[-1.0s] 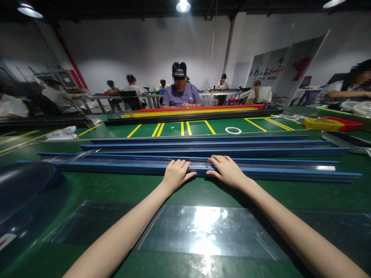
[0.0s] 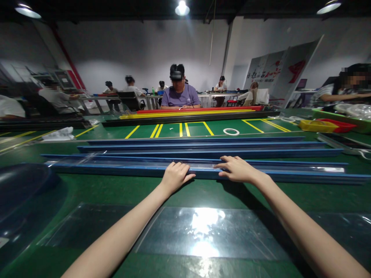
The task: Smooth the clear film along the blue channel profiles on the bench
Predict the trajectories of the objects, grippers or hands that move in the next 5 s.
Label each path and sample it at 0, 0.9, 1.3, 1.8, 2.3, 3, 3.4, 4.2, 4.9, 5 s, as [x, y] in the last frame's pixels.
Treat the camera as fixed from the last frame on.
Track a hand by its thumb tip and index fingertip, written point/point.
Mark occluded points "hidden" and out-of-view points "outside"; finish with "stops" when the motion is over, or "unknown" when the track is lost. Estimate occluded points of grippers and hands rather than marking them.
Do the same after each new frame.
long blue channel profile lined with clear film: [196, 169] [196, 169] [196, 169] [196, 169] [197, 168] [196, 168] [196, 168] [211, 169] stops
right hand: [219, 173]/[214, 168] [219, 173]/[213, 167] [219, 173]/[211, 167] [219, 173]/[212, 167] [211, 174]/[208, 169] [211, 173]/[210, 172] [211, 173]/[210, 172] [232, 173]/[229, 173] [212, 176]/[212, 171] [211, 177]/[210, 170]

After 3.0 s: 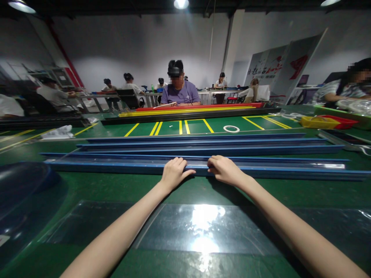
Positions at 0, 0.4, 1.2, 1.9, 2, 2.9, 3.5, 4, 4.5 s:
long blue channel profile lined with clear film: [196, 165] [196, 165] [211, 166] stops
right hand: [211, 170]/[209, 170] [211, 170]/[210, 170] [231, 170]/[228, 170] [211, 174]/[212, 168] [211, 174]/[210, 167] [209, 173]/[206, 165] stops

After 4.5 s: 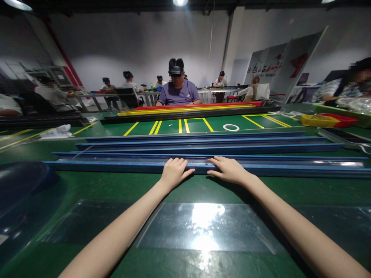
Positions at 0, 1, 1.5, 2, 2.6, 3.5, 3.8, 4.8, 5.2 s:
long blue channel profile lined with clear film: [209, 164] [210, 165] [210, 164] [215, 165] [226, 165] [225, 165] [225, 166] [226, 166] [238, 167]
right hand: [209, 172]/[206, 161] [208, 170]/[213, 167] [209, 169]/[206, 167] [215, 168]/[212, 168] [231, 170]/[227, 168] [221, 170]/[223, 169] [221, 170]/[223, 169] [223, 170]/[227, 170] [240, 174]/[244, 174]

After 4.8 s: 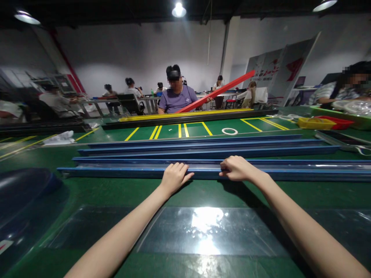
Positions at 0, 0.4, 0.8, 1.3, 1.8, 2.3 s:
long blue channel profile lined with clear film: [224, 170] [236, 171] stops
right hand: [222, 174]/[226, 174] [239, 177]/[243, 177] [235, 180]/[237, 177] [220, 180]/[221, 173] [220, 179]/[216, 171] [220, 179]/[215, 171]

